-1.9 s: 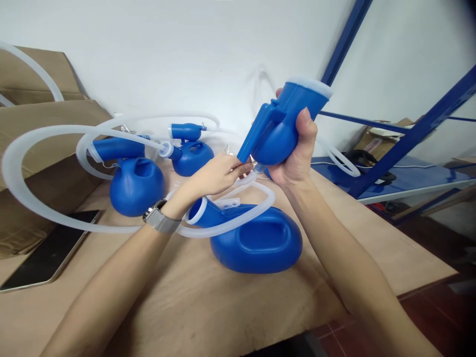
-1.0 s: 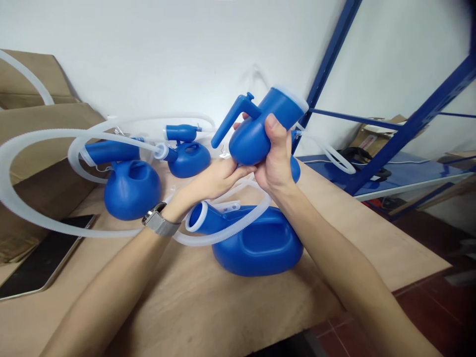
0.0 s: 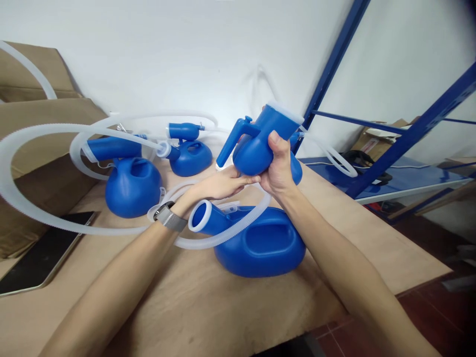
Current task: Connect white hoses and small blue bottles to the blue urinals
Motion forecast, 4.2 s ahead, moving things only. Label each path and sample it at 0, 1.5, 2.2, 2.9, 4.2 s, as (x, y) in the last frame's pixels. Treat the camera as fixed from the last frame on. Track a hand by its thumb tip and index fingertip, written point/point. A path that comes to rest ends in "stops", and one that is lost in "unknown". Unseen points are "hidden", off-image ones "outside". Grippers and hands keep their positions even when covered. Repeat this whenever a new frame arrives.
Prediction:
small blue bottle with handle: (265, 141) (212, 182) (251, 177) (243, 160) (241, 176)
large blue urinal: (259, 242) (259, 242) (264, 240) (286, 213) (286, 213)
white corrugated hose: (227, 234) (208, 246) (246, 215) (224, 236) (224, 236)
white ring: (284, 112) (194, 180) (240, 174) (226, 159) hidden
left hand: (265, 178)/(244, 184) (214, 172)/(224, 156) (218, 235)/(239, 216) (238, 167)/(216, 173) (213, 191)/(210, 197)
right hand: (270, 127)/(263, 121) (197, 204)/(189, 169) (241, 188)/(237, 168) (233, 173)/(227, 146) (242, 180)/(230, 173)

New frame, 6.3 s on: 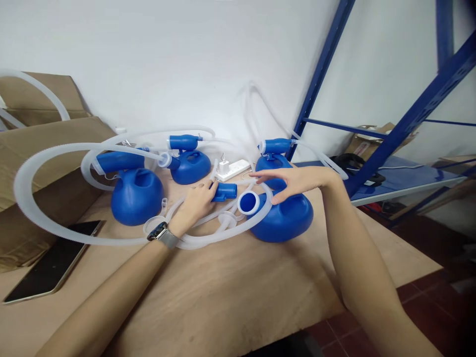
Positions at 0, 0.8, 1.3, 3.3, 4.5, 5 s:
large blue urinal: (280, 216) (270, 218) (267, 217) (283, 212) (280, 214) (259, 218)
white ring: (248, 202) (237, 198) (233, 199) (189, 208) stops
right hand: (267, 200)/(248, 173) (255, 214)/(240, 197) (254, 215)/(239, 199) (272, 204)/(253, 174) (271, 205)/(252, 184) (236, 201)/(227, 186)

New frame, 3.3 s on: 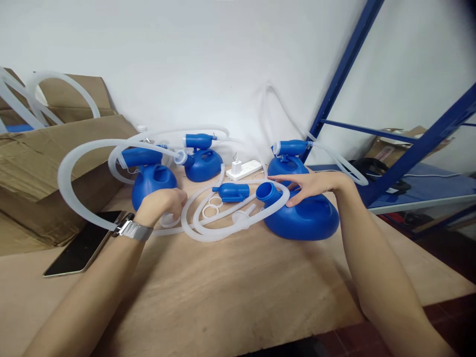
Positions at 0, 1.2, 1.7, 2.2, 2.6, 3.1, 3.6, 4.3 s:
small blue bottle with handle: (233, 192) (233, 192) (233, 192) (240, 169) (224, 166) (224, 170) (230, 164) (241, 165)
large blue urinal: (300, 214) (299, 216) (280, 217) stops
white ring: (215, 201) (217, 200) (216, 200) (209, 177) (221, 162) (217, 165) (209, 160) (214, 162)
right hand: (287, 206)/(267, 175) (285, 206)/(265, 185) (248, 200)/(239, 186) (234, 170)/(234, 141) (219, 179)/(217, 129) (218, 182)/(212, 137) (226, 182)/(223, 146) (239, 182)/(234, 153)

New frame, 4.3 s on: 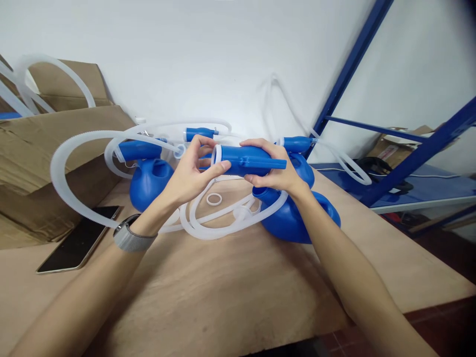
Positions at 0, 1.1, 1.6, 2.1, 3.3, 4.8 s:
small blue bottle with handle: (245, 161) (230, 174) (235, 183) (229, 189) hidden hidden
large blue urinal: (299, 216) (299, 216) (299, 217) (286, 215) (282, 215) (279, 216)
white ring: (217, 157) (201, 168) (221, 181) (220, 189) hidden hidden
white ring: (214, 199) (214, 199) (214, 199) (215, 199) (243, 186) (243, 189)
left hand: (227, 159)/(215, 148) (231, 172)/(223, 130) (235, 185)/(229, 174) (216, 204)/(223, 179) (249, 192)/(250, 179) (250, 194)/(260, 180)
right hand: (243, 179)/(238, 147) (228, 162)/(219, 164) (264, 203)/(248, 184) (243, 206)/(240, 195) (238, 206)/(245, 196) (243, 211)/(238, 195)

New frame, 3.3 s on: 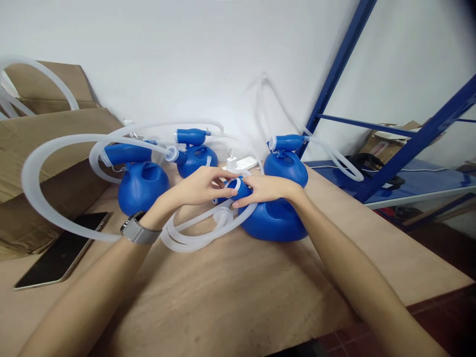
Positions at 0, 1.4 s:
left hand: (240, 193)/(242, 179) (241, 195)/(252, 180)

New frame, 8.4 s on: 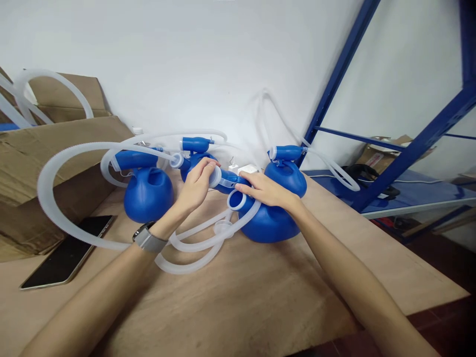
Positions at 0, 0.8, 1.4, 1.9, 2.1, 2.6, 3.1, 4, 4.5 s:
translucent white cap with strap: (215, 177) (221, 176) (210, 171) (224, 156) (220, 163) (226, 163) (225, 166) (216, 169) (217, 171)
left hand: (214, 162)/(221, 168) (229, 161)/(226, 163) (209, 153)/(215, 162) (214, 157)/(219, 157) (215, 159)/(215, 144) (233, 173)/(221, 157) (244, 183)/(213, 146) (239, 184)/(208, 151) (233, 181)/(211, 153)
right hand: (233, 185)/(238, 189) (230, 196)/(230, 188) (231, 193)/(230, 183) (238, 177)/(235, 183) (237, 177)/(233, 186) (242, 172)/(237, 186) (239, 177)/(241, 187) (235, 182)/(238, 190) (235, 186)/(237, 192)

